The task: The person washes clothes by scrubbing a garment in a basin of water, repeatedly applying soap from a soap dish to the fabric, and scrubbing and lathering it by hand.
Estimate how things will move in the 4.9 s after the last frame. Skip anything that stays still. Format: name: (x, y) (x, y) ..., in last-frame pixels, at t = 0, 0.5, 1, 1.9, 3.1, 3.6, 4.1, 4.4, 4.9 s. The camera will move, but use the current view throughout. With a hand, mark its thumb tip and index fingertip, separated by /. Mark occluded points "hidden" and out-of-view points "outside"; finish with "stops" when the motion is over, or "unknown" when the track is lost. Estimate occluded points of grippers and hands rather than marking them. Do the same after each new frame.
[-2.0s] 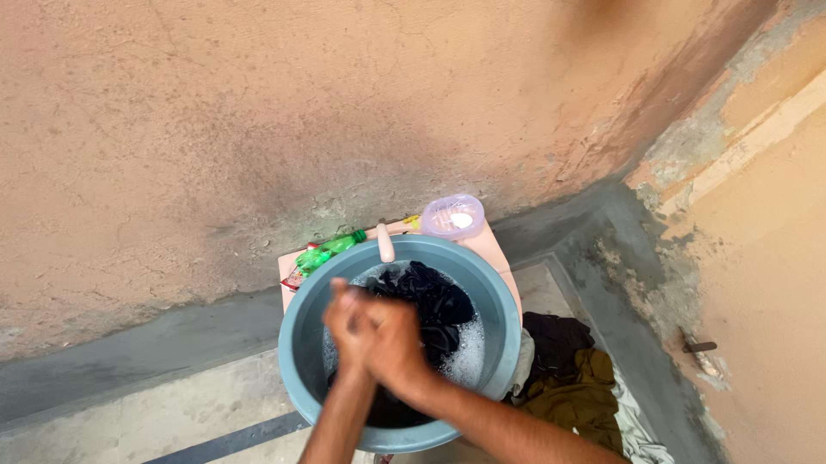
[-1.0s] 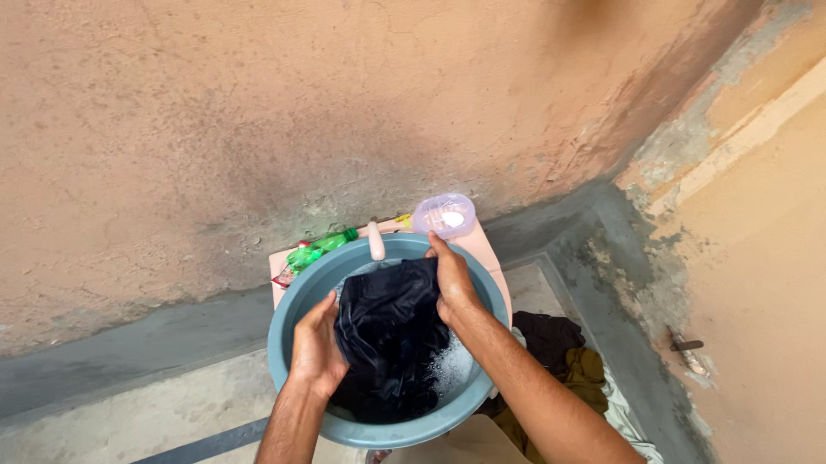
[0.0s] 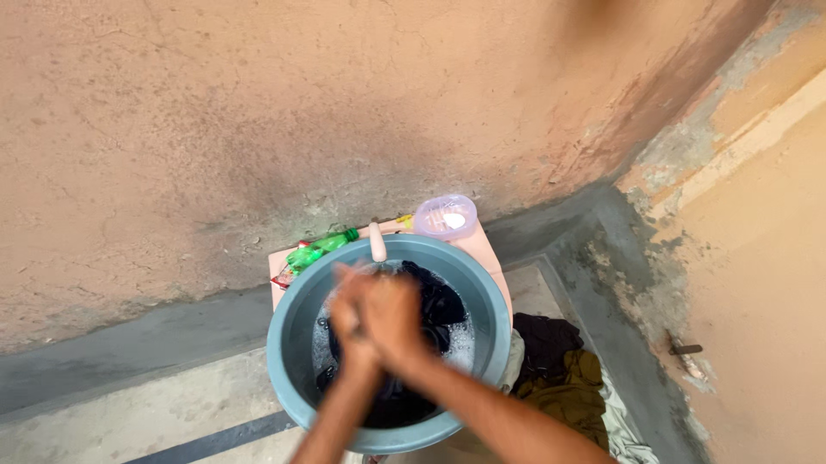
dark navy garment: (419, 329) (414, 347) (397, 344) (402, 361) (388, 348) (416, 351) (381, 340) (400, 349) (388, 346)
left hand: (357, 283)/(380, 287) (371, 300)/(386, 291) (332, 299)/(364, 303) (353, 276)/(381, 285) (326, 302)/(344, 301) (381, 302)/(395, 294) (386, 295)/(404, 300) (358, 292)/(380, 291) (308, 290)/(319, 292)
right hand: (364, 270)/(374, 296) (360, 270)/(375, 298) (409, 229)/(417, 261) (363, 260)/(370, 287) (397, 270)/(396, 289) (368, 273)/(370, 290) (384, 279)/(380, 288) (389, 262)/(392, 284) (400, 288)/(390, 302)

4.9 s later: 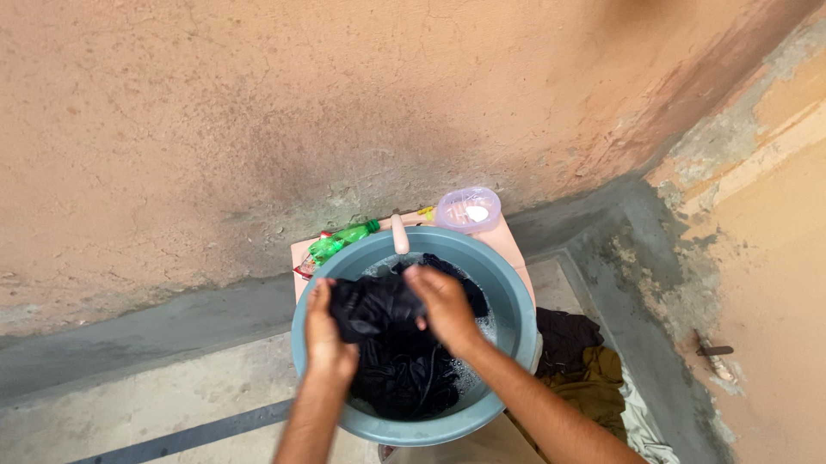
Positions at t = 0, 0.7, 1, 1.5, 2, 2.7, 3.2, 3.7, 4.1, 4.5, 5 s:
dark navy garment: (398, 335) (428, 327) (436, 319) (431, 317) (400, 319) (396, 335) (413, 335) (435, 326) (415, 336) (401, 330) (435, 321)
left hand: (318, 279)/(328, 282) (367, 275)/(385, 282) (372, 276)/(383, 278) (383, 279)/(393, 287) (355, 281)/(340, 253) (317, 266)/(344, 269) (384, 290)/(398, 284) (384, 291)/(405, 289) (396, 280)/(402, 296) (354, 281)/(370, 288) (377, 280)/(392, 272)
right hand: (409, 277)/(399, 291) (380, 270)/(383, 292) (377, 294)/(378, 307) (378, 274)/(376, 287) (431, 224)/(435, 232) (381, 284)/(396, 290) (351, 285)/(362, 303) (377, 274)/(378, 285) (360, 284)/(356, 287) (407, 223)/(409, 247) (367, 271)/(371, 291)

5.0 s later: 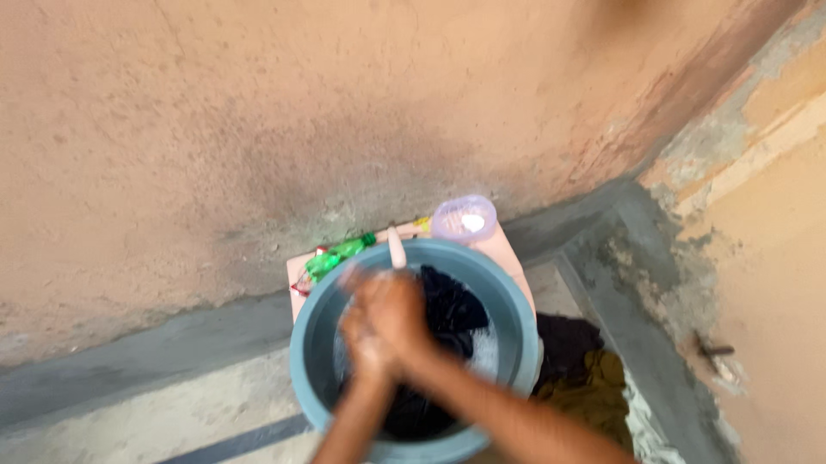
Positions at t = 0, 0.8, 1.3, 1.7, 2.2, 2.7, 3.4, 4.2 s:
dark navy garment: (436, 338) (430, 324) (403, 347) (397, 354) (397, 367) (433, 336) (401, 353) (404, 336)
left hand: (376, 297)/(392, 288) (392, 298)/(414, 303) (331, 303)/(363, 298) (266, 286)/(263, 285) (329, 291)/(347, 292) (381, 308)/(387, 308) (354, 300)/(344, 319) (399, 317)/(415, 321)
right hand: (366, 286)/(370, 306) (370, 293)/(380, 317) (407, 229)/(399, 258) (399, 290)/(388, 321) (370, 297)/(389, 319) (370, 293)/(379, 316) (429, 244)/(427, 281) (379, 287)/(388, 322)

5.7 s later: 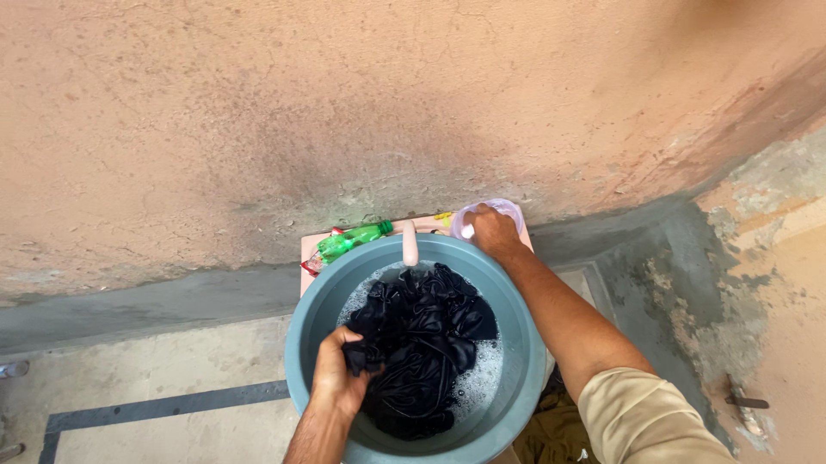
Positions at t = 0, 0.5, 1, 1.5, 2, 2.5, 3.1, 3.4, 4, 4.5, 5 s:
dark navy garment: (416, 345) (411, 345) (402, 361) (418, 329) (422, 334) (405, 342) (396, 358) (393, 355) (389, 358) (386, 366) (419, 332)
small white soap bar: (467, 231) (472, 217) (365, 319) hidden hidden hidden hidden hidden hidden hidden hidden
left hand: (355, 334)/(363, 318) (359, 350)/(378, 305) (372, 362)/(383, 324) (358, 358)/(380, 310) (365, 357)/(382, 325) (359, 380)/(384, 332) (341, 395)/(392, 333) (335, 354)/(362, 329) (374, 389)/(386, 334) (374, 411)/(390, 339) (373, 414)/(393, 347)
right hand: (473, 238)/(467, 224) (461, 227)/(461, 215) (370, 323)/(353, 310) (365, 346)/(356, 332) (352, 347)/(342, 320) (379, 322)/(370, 302) (409, 290)/(404, 302) (400, 309)/(404, 333) (379, 300)/(387, 316) (369, 316)/(356, 299) (361, 321)/(348, 312)

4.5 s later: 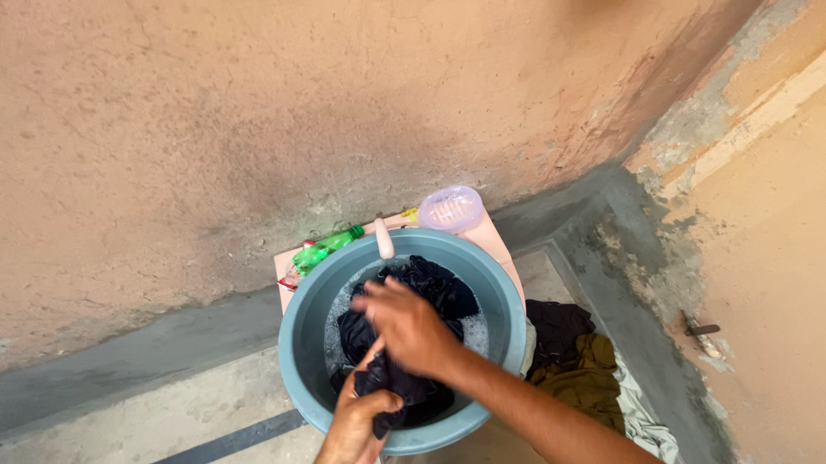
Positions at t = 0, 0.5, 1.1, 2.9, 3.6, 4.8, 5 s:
dark navy garment: (398, 361) (421, 322) (412, 343) (430, 329) (412, 346) (429, 363) (414, 357)
left hand: (397, 404)/(394, 337) (397, 407)/(399, 343) (401, 392)/(405, 326) (365, 290)/(375, 295) (370, 325)/(379, 323) (372, 300)/(387, 299) (371, 297)/(385, 297)
right hand: (373, 313)/(357, 301) (368, 317)/(354, 313) (456, 204)/(451, 209) (363, 321)/(363, 329) (421, 244)/(419, 275) (380, 266)/(390, 292) (380, 263)/(391, 290)

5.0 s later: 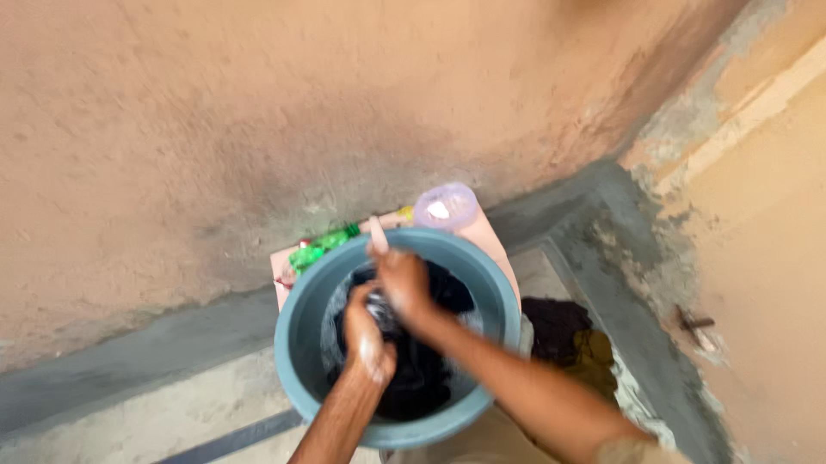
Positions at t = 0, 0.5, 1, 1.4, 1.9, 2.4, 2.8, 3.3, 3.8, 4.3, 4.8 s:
dark navy garment: (407, 345) (401, 326) (424, 326) (421, 310) (396, 330) (422, 315) (427, 317) (388, 328) (385, 329) (416, 335) (397, 332)
left hand: (364, 286)/(377, 286) (332, 304)/(345, 300) (361, 279)/(383, 284) (366, 277)/(379, 272) (343, 315)/(342, 301) (350, 261)/(381, 258) (361, 284)/(377, 286) (315, 271)/(318, 258) (297, 286)/(308, 286) (367, 274)/(373, 270) (346, 279)/(363, 276)
right hand: (372, 252)/(383, 279) (444, 232)/(448, 260) (366, 278)/(372, 301) (369, 278)/(382, 300) (436, 210)/(447, 255) (364, 259)/(370, 283) (367, 232)/(382, 260) (412, 262)/(399, 262) (409, 271)/(397, 255) (352, 302)/(352, 313) (412, 232)/(413, 253)

